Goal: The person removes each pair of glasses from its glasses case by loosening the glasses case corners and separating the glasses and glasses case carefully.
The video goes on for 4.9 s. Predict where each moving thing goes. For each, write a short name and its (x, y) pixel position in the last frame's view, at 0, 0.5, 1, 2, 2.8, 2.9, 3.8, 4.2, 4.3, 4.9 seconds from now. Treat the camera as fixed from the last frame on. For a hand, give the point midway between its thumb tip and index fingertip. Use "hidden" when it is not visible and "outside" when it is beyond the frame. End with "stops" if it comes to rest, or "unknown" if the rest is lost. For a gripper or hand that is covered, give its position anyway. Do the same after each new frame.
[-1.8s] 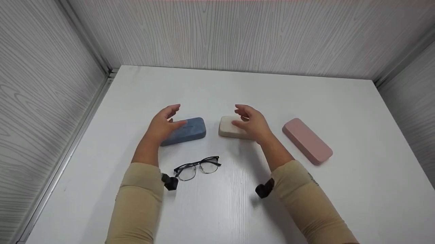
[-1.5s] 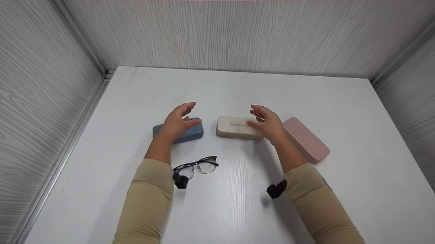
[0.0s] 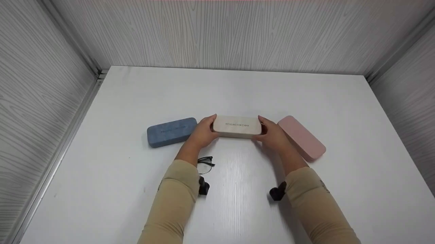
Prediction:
cream glasses case: (237, 127) (238, 126) (238, 127) (236, 136) stops
left hand: (216, 120) (215, 121) (216, 122) (214, 131) stops
right hand: (253, 123) (252, 123) (253, 123) (251, 132) (251, 131) (251, 131) (250, 132) (251, 130) (252, 129) (252, 122)

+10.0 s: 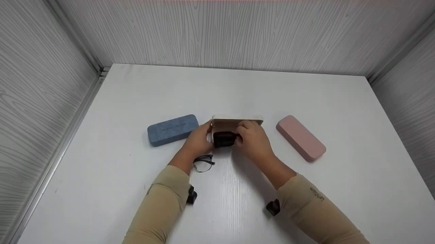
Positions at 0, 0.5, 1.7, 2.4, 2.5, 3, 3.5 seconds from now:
black sunglasses: (236, 138) (235, 146) (236, 157) stops
right hand: (235, 132) (236, 141) (236, 152) (238, 145) (239, 141) (247, 123) (255, 107)

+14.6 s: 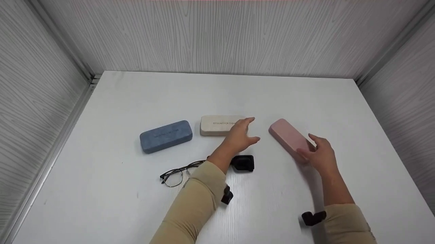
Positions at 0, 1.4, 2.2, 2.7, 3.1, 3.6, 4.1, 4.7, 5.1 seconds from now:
pink glasses case: (293, 141) (293, 142) (290, 141) (289, 142) (282, 144) (278, 146) stops
left hand: (254, 125) (260, 127) (266, 128) (262, 131) (258, 135) (254, 138) (253, 140) stops
right hand: (300, 138) (305, 146) (301, 146) (302, 145) (297, 145) (292, 146) stops

